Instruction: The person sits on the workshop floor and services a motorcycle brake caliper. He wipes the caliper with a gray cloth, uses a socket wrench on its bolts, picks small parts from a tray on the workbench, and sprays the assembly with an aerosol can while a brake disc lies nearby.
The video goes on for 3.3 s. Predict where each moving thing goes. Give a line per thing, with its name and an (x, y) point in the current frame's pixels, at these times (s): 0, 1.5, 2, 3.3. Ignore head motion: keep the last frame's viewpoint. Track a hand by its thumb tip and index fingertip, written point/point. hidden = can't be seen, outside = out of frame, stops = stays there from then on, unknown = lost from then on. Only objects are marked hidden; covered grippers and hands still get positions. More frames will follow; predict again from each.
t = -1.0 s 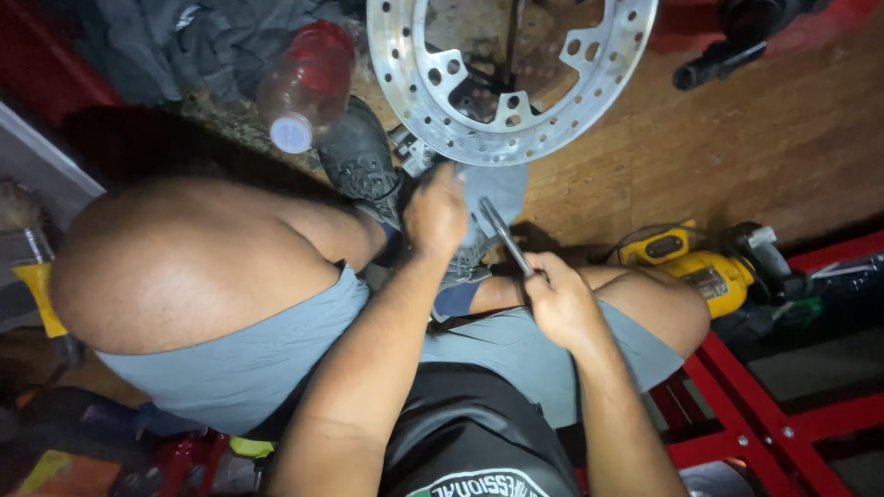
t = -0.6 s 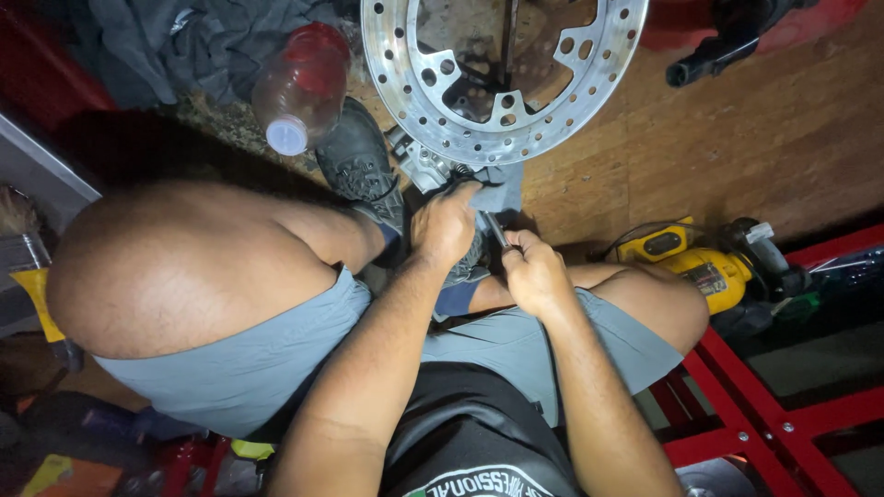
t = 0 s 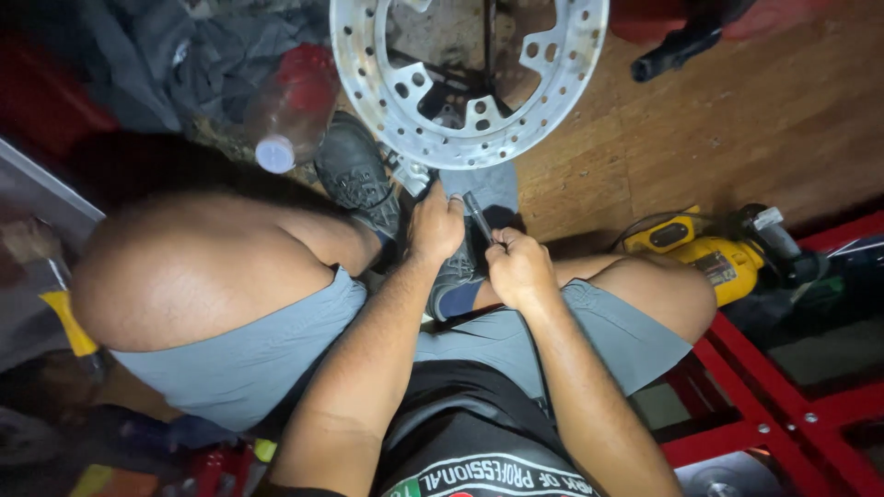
metal socket wrench: (481, 221) (505, 231) (491, 231) (497, 323)
gray cloth: (486, 189) (489, 188) (488, 190) (489, 225)
left hand: (455, 194)/(447, 183) (491, 211)/(465, 215) (478, 210)/(476, 229) (494, 293)/(488, 289)
right hand: (494, 243)/(488, 234) (504, 232)/(496, 224) (504, 238)/(498, 226) (503, 301)/(506, 286)

